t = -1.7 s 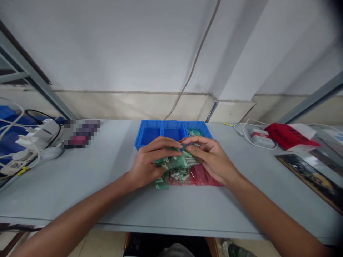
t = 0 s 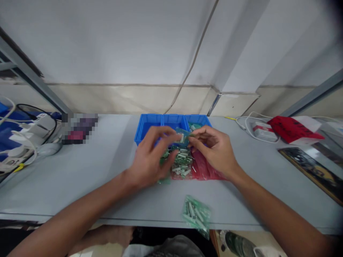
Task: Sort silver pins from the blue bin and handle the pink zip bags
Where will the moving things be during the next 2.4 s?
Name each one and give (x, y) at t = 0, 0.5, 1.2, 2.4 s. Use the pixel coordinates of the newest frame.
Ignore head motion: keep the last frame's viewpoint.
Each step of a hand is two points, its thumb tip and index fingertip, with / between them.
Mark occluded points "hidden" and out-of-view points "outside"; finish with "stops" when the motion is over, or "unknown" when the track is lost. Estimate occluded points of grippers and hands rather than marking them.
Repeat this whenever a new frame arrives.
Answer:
small green bag of silver pins: (181, 139) (197, 124) (203, 157) (200, 154)
left hand: (180, 157)/(187, 143) (226, 230)/(230, 215) (213, 185)/(209, 179) (158, 135)/(159, 135)
right hand: (188, 139)/(191, 139) (207, 123)/(208, 116) (211, 162)/(203, 157) (204, 128)/(195, 122)

